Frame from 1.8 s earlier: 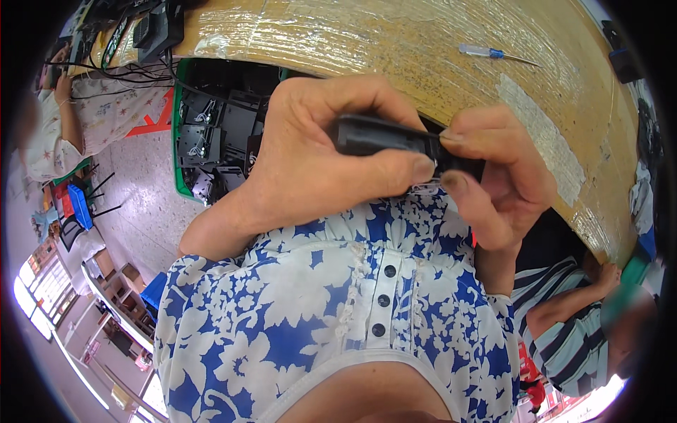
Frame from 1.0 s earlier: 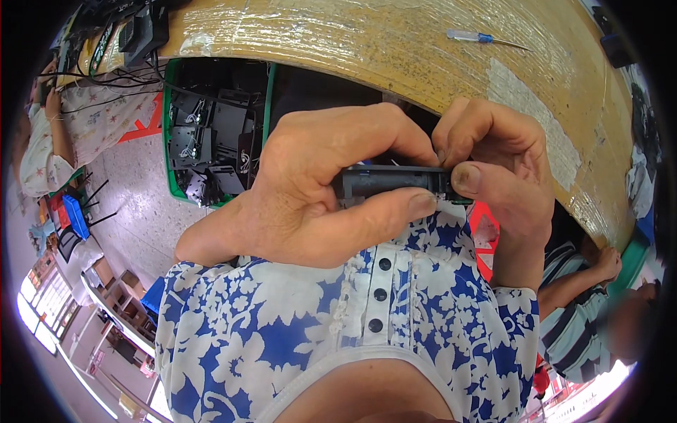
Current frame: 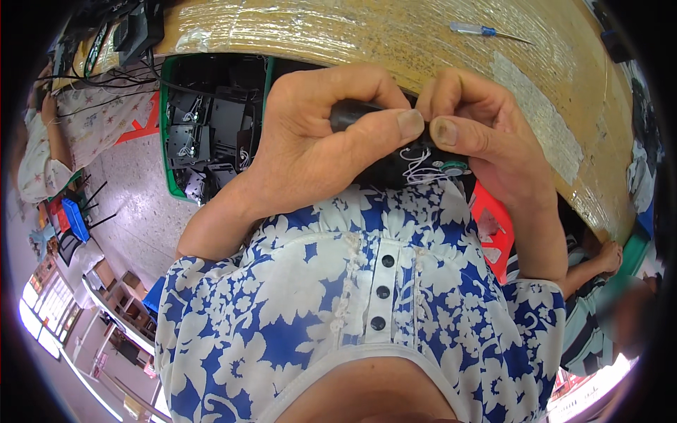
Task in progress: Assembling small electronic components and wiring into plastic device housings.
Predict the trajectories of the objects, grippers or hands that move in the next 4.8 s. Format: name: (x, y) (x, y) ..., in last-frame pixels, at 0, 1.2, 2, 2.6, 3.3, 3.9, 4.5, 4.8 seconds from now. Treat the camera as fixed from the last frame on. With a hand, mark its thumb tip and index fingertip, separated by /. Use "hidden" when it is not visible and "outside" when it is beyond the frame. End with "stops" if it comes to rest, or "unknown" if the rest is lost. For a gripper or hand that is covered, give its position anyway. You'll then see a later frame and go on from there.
black plastic housing with white wires: (389, 161) (371, 135) (368, 163) (355, 177) (390, 137) (377, 154) (366, 135) (369, 162)
left hand: (400, 125)/(396, 129) (409, 47)/(405, 71) (411, 118)/(415, 104) (379, 138)/(385, 125) (402, 156)/(408, 115) (399, 173)/(402, 134) (376, 140)/(382, 117) (370, 143)/(379, 125)
right hand: (431, 141)/(435, 138) (452, 114)/(450, 73) (450, 125)/(441, 103) (429, 145)/(424, 126) (443, 144)/(460, 114) (441, 158)/(440, 133) (437, 148)/(420, 117) (431, 159)/(415, 124)

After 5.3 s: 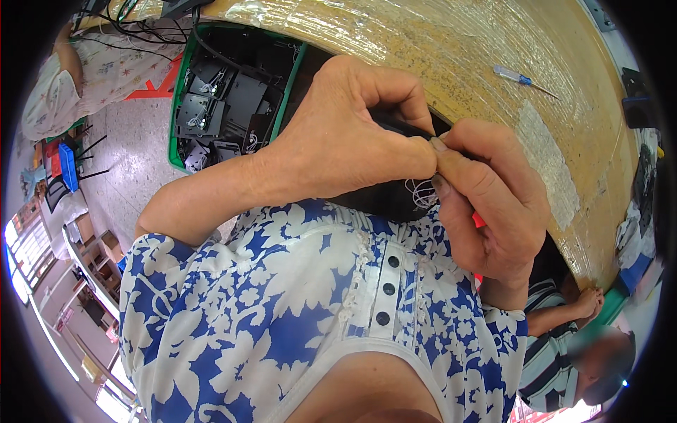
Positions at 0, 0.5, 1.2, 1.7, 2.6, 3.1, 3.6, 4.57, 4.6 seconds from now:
black plastic housing with white wires: (391, 188) (408, 178) (407, 165) (417, 177) (413, 158) (393, 190) (391, 175) (399, 196) (398, 195)
left hand: (415, 151)/(412, 141) (413, 185)/(417, 162) (407, 178)/(418, 155) (425, 186)/(430, 163) (412, 182)/(419, 126) (430, 113)/(443, 101) (424, 119)/(434, 104) (415, 119)/(424, 113) (413, 122)/(421, 115)
right hand: (450, 180)/(447, 154) (453, 204)/(465, 171) (462, 199)/(475, 154) (468, 201)/(476, 164) (468, 188)/(480, 135) (477, 140)/(467, 105) (462, 133)/(459, 100) (451, 160)/(463, 126) (449, 163)/(461, 130)

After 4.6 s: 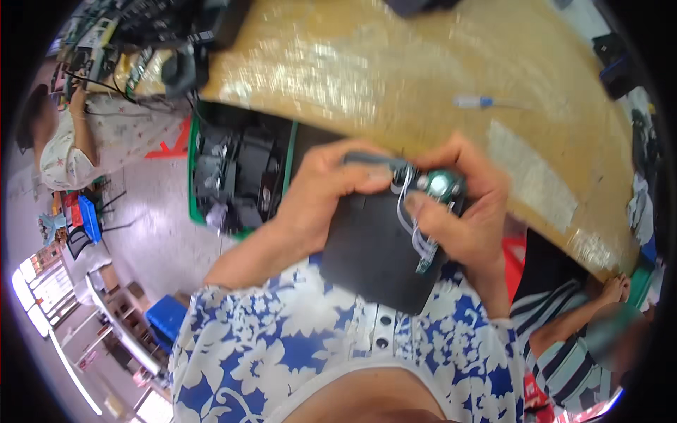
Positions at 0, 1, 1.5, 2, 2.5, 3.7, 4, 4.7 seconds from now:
black plastic housing with white wires: (386, 235) outside outside outside stops
black plastic housing with white wires: hidden hidden hidden hidden hidden (439, 107) (416, 194) (430, 157)
left hand: (382, 174)/(391, 165) (350, 109)/(333, 80) (179, 144)/(177, 148) (214, 183)/(204, 195) (205, 184)/(204, 189) (357, 175)/(371, 140) (404, 207)/(441, 151) (422, 148)/(433, 112)
right hand: (415, 202)/(422, 173) outside outside outside outside (497, 150)/(504, 85) (460, 193)/(449, 131) (487, 144)/(498, 101)

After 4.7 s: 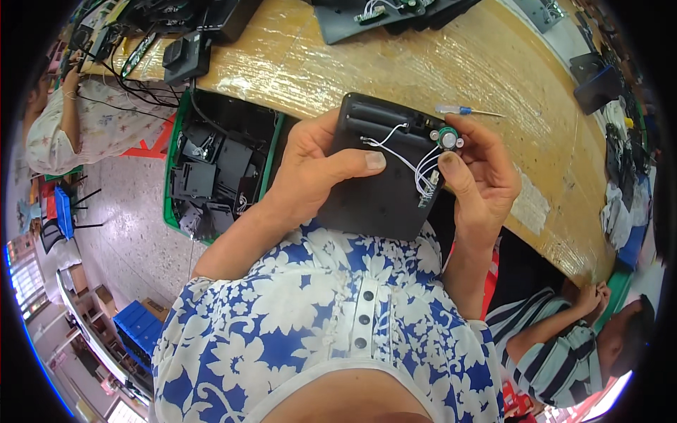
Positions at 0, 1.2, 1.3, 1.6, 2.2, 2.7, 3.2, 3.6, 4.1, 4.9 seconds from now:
black plastic housing with white wires: (387, 169) (367, 193) (366, 193) (371, 189) (375, 199) (376, 211) (377, 219) (384, 219) (385, 218) (375, 233)
left hand: (378, 160)/(392, 127) (355, 154)/(373, 124) (355, 153)/(373, 123) (358, 153)/(366, 133) (361, 132)/(369, 159) (403, 152)/(411, 159) (407, 196)/(408, 181) (409, 201)/(414, 184) (414, 204)/(418, 183) (406, 211)/(417, 199)
right hand: (443, 158)/(457, 117) (397, 156)/(398, 145) (400, 153)/(403, 144) (412, 146)/(407, 131) (446, 172)/(448, 157) (436, 186)/(438, 177) (440, 201)/(441, 188) (457, 216)/(461, 194) (449, 193)/(455, 179) (441, 207)/(443, 195)

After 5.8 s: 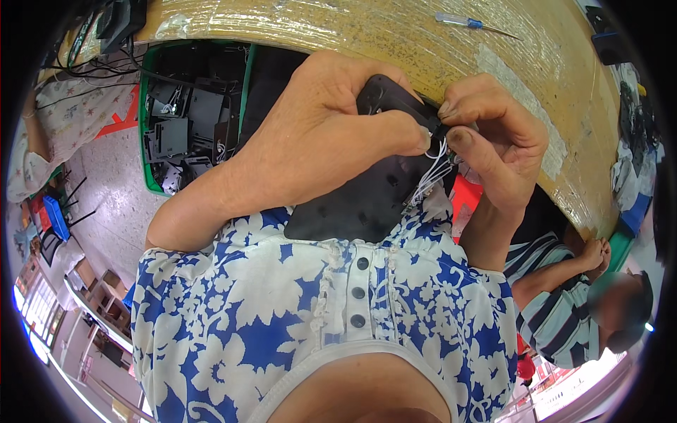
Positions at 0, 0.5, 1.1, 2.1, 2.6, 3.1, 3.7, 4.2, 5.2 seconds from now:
black plastic housing with white wires: (368, 174) (367, 175) (364, 179) (372, 167) (377, 136) (379, 151) (389, 126) (386, 128) (392, 154)
left hand: (406, 137)/(413, 125) (405, 135)/(408, 131) (403, 140)/(407, 135) (403, 113)/(403, 109) (391, 112)/(402, 82) (395, 119)/(401, 94) (398, 130)/(406, 107) (397, 129)/(398, 106) (398, 160)/(400, 122)
right hand: (448, 136)/(452, 119) (447, 139)/(451, 124) (445, 139)/(451, 126) (450, 156)/(453, 121) (435, 120)/(438, 91) (437, 134)/(440, 109) (452, 135)/(450, 121) (452, 133)/(449, 126) (464, 147)/(446, 117)

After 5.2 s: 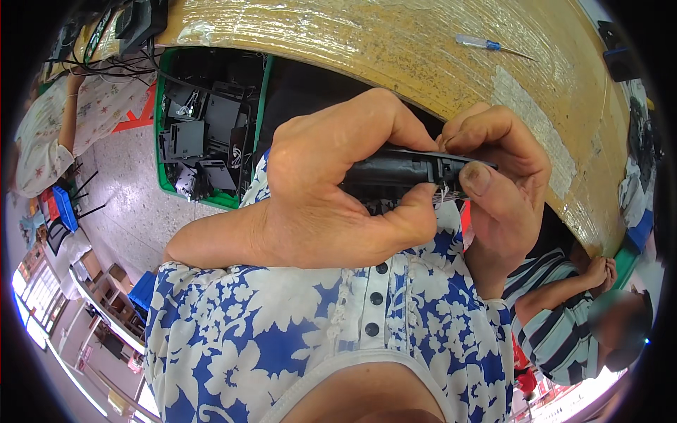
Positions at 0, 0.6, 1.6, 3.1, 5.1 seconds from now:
black plastic housing with white wires: (407, 178) (406, 138) (377, 181) (372, 198) (371, 163)
left hand: (413, 184)/(416, 149) (419, 140)/(412, 121) (397, 129)/(406, 125) (402, 150)/(393, 145) (383, 140)/(400, 95)
right hand: (474, 176)/(459, 143) (448, 127)/(445, 117) (430, 157)/(432, 119) (418, 180)/(421, 145) (494, 47)/(493, 34)

